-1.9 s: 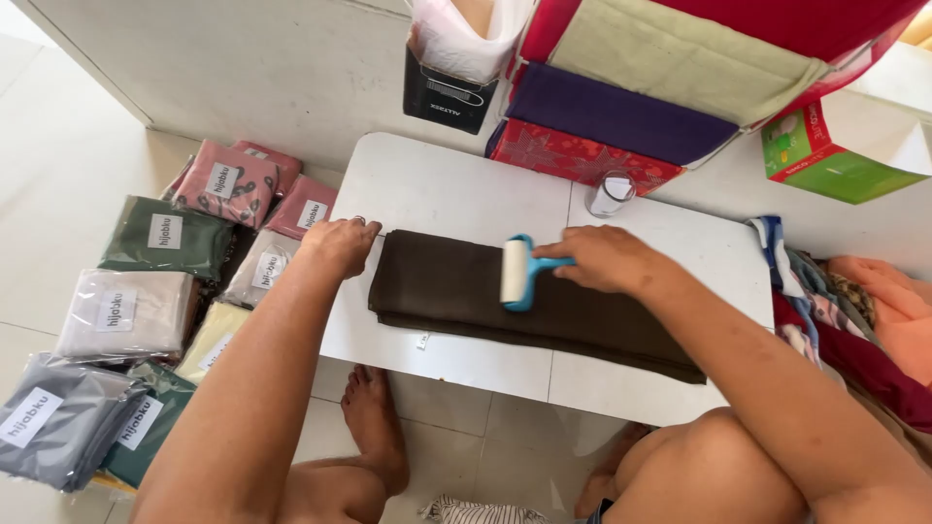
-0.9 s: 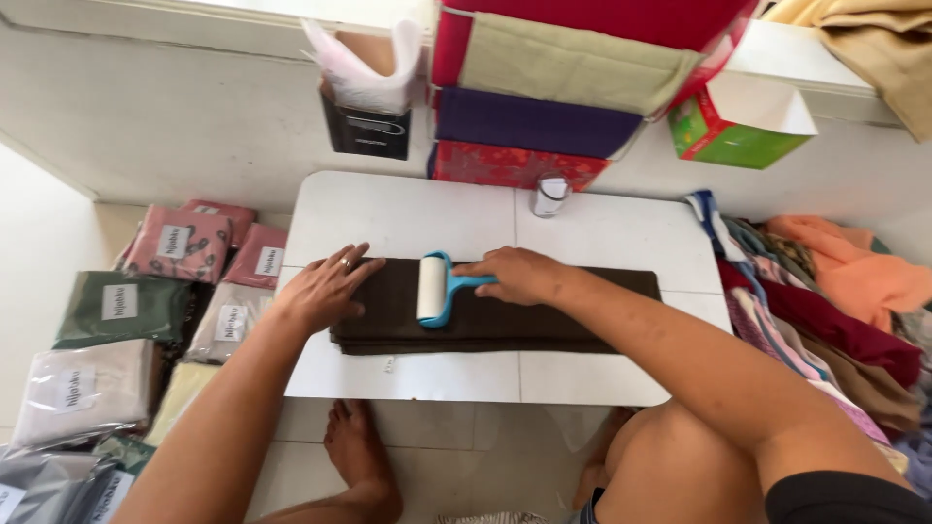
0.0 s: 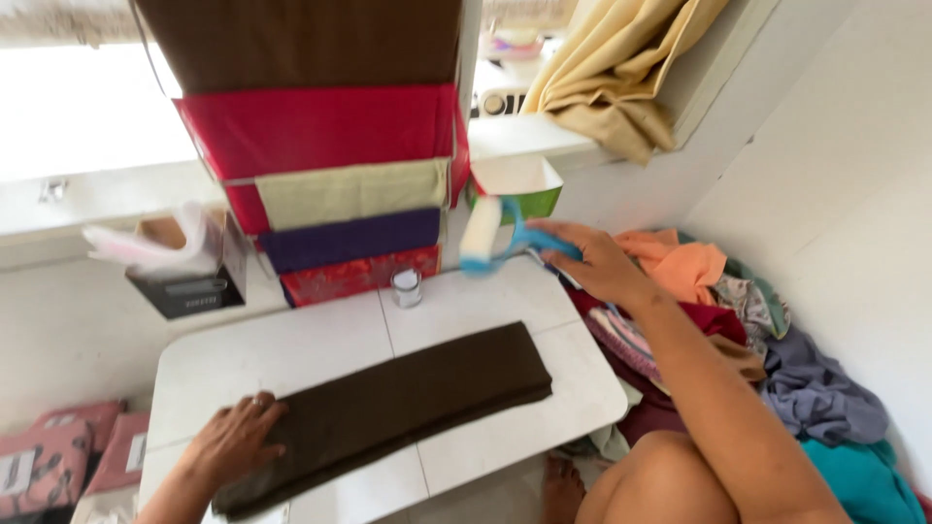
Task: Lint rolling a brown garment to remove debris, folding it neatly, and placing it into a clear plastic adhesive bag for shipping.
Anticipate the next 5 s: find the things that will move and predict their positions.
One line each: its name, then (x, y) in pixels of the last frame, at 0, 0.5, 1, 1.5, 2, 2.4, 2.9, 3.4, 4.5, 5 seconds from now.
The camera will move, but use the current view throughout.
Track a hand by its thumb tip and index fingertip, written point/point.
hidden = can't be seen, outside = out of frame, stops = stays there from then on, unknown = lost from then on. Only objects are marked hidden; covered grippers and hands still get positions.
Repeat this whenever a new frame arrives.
dark brown garment: (396, 410) (396, 410) (396, 410) (397, 403) (412, 405) (500, 387) (433, 419) stops
blue lint roller: (504, 237) (524, 181) (525, 201) stops
left hand: (283, 450)/(283, 402) (285, 450)/(284, 423) (279, 444)/(292, 407) (376, 395)/(361, 372) (433, 385)/(408, 358) (507, 373)/(479, 347) (366, 377)/(382, 396) (354, 407)/(349, 397) (406, 425)/(368, 385) unknown
right hand: (543, 253)/(527, 223) (539, 209)/(548, 173) (482, 315)/(492, 297) (518, 344)/(536, 346) (523, 343)/(534, 339) (580, 296)/(597, 280) (404, 383)/(422, 345) (463, 369)/(468, 350) (437, 407)/(444, 358) (511, 226)/(535, 202)

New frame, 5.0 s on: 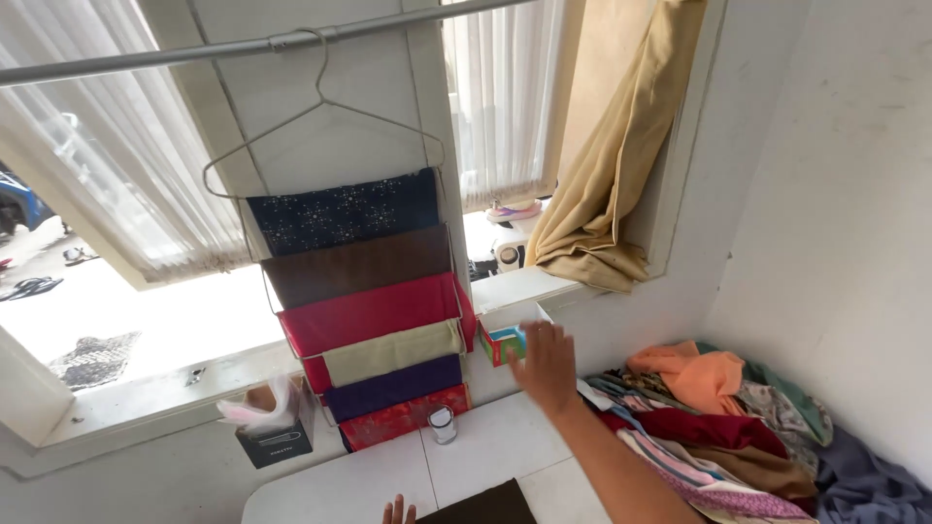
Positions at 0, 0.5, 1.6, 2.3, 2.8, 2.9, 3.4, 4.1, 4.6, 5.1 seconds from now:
blue lint roller: (510, 339) (518, 329) outside outside (512, 490) (490, 499) outside outside outside outside
right hand: (506, 356)/(522, 335) (528, 341)/(526, 319) (440, 518)/(422, 514) (431, 518)/(411, 516) (542, 480)/(518, 473) (525, 488)/(502, 480) (551, 514)/(529, 509) outside outside outside

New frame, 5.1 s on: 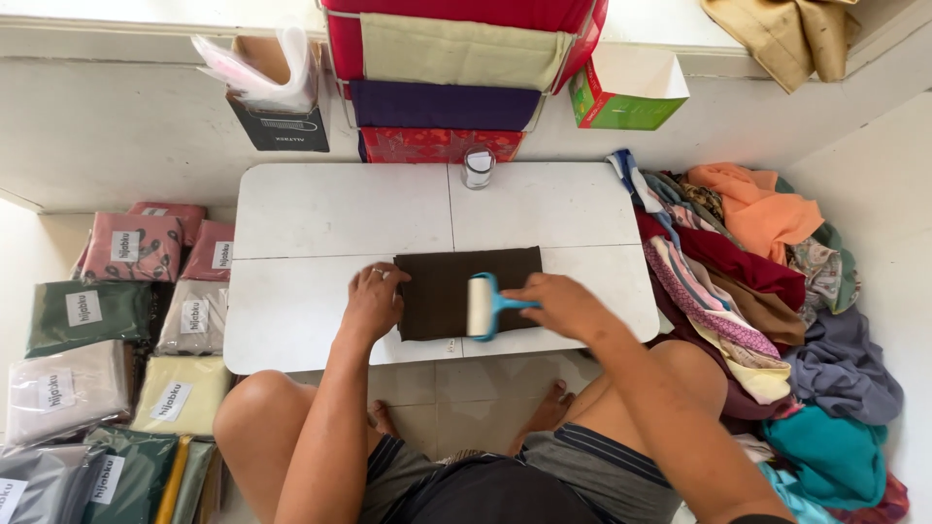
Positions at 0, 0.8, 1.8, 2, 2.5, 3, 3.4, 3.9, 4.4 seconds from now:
dark brown garment: (467, 293) (467, 293) (467, 293) (467, 293) (467, 293) (467, 293) (473, 297) (483, 275) (466, 279)
blue lint roller: (489, 306) (414, 284) (544, 274) (578, 267) (657, 75) (655, 93) stops
left hand: (393, 299)/(406, 280) (386, 283)/(400, 254) (400, 303)/(408, 278) (399, 302)/(408, 278) (425, 273)/(421, 241) (418, 275)/(426, 241) (421, 276)/(426, 255) (423, 269)/(428, 253) (417, 328)/(419, 314)
right hand: (526, 312)/(505, 296) (451, 286)/(430, 272) (582, 277)/(561, 260) (617, 269)/(594, 250) (668, 100)/(689, 75) (554, 182)/(569, 140) (512, 266)/(501, 241) (546, 258)/(546, 243) (537, 316)/(532, 306)

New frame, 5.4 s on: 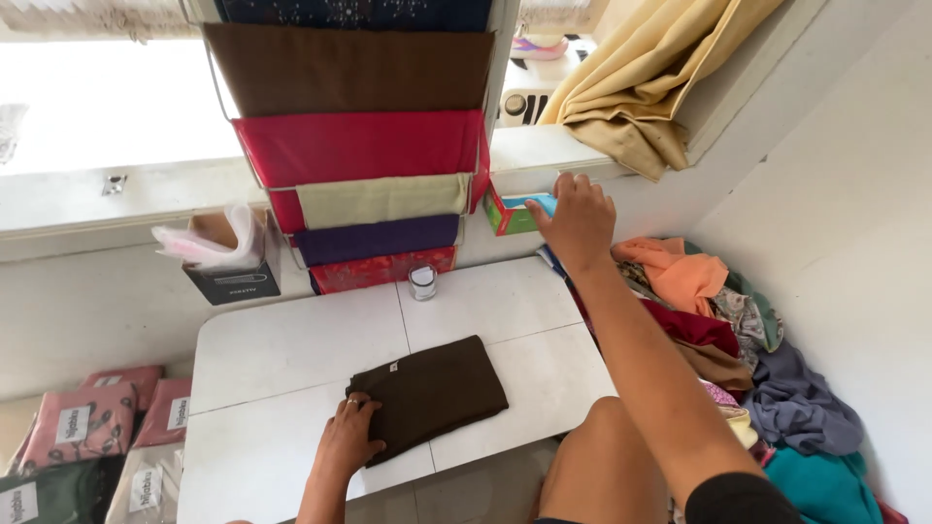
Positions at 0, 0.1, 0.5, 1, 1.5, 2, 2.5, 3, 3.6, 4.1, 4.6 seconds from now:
blue lint roller: (533, 202) (533, 205) (490, 285) (419, 407) (388, 424) (423, 411) (466, 395) (485, 349) (360, 397) (448, 360) (466, 380)
left hand: (380, 447)/(376, 406) (380, 444)/(376, 404) (373, 448)/(373, 430) (365, 448)/(366, 430) (347, 426)/(351, 414) (363, 454)/(363, 427) (364, 455)/(365, 424) (366, 457)/(366, 426) (355, 442)/(342, 419) (360, 442)/(359, 411) (359, 437)/(352, 399)
right hand: (524, 210)/(559, 199) (537, 212)/(559, 188) (522, 295)/(521, 276) (445, 404)/(432, 390) (409, 420)/(396, 408) (454, 410)/(438, 394) (501, 392)/(481, 378) (508, 346)/(492, 334) (387, 385)/(371, 374) (475, 353)/(461, 340) (489, 374)/(475, 363)

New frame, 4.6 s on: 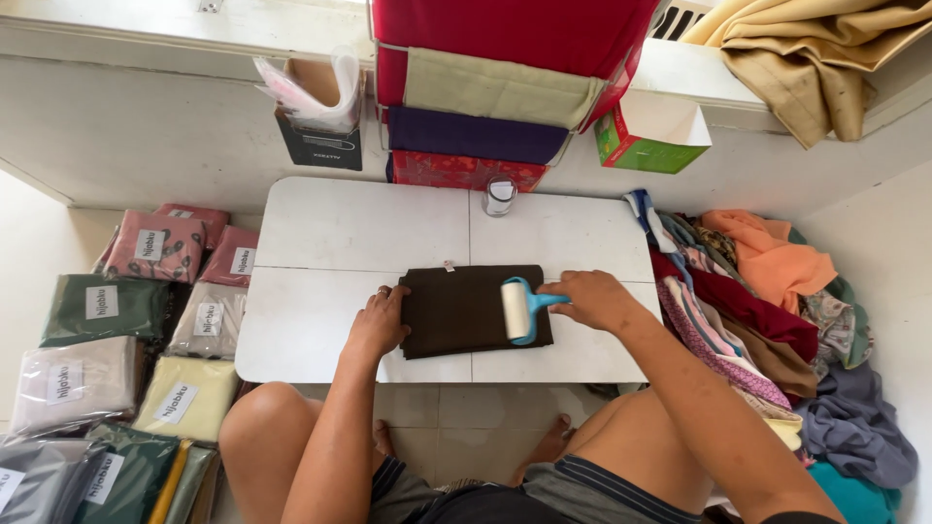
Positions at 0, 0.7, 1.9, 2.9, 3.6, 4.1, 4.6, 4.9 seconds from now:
blue lint roller: (526, 307) (467, 309) (449, 335) (453, 293) (544, 288) (670, 130) (671, 148) (671, 148)
left hand: (406, 331)/(405, 294) (403, 343)/(406, 301) (404, 334)/(411, 308) (383, 305)/(389, 295) (419, 324)/(419, 306) (421, 313)/(425, 285) (424, 318)/(422, 295) (440, 350)/(441, 332)
right hand: (550, 308)/(538, 293) (498, 312)/(484, 293) (477, 341)/(464, 322) (476, 290)/(464, 274) (572, 285)/(564, 265) (678, 144)/(689, 150) (545, 275)/(566, 274) (524, 299)/(541, 301)

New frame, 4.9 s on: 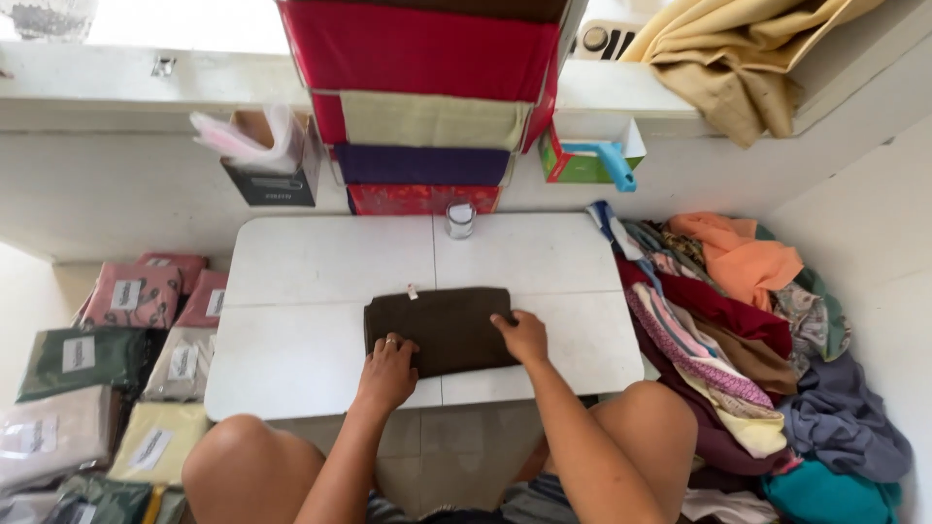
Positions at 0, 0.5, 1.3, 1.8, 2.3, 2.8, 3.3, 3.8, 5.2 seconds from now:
blue lint roller: (603, 157) (603, 157) (603, 157) (603, 157) (603, 157) (603, 157) (603, 157) (599, 131) (462, 318)
left hand: (411, 370)/(413, 352) (461, 322)/(454, 288) (421, 316)/(426, 317) (404, 334)/(392, 319) (412, 328)/(408, 304) (434, 341)/(420, 311) (391, 333)/(386, 307) (405, 360)/(407, 337) (383, 342)/(395, 324)
right hand: (491, 313)/(511, 313) (507, 320)/(511, 317) (424, 339)/(426, 320) (448, 341)/(451, 326) (422, 344)/(427, 309) (427, 348)/(425, 305) (541, 249)/(525, 242) (616, 166)/(627, 128) (476, 340)/(477, 317)

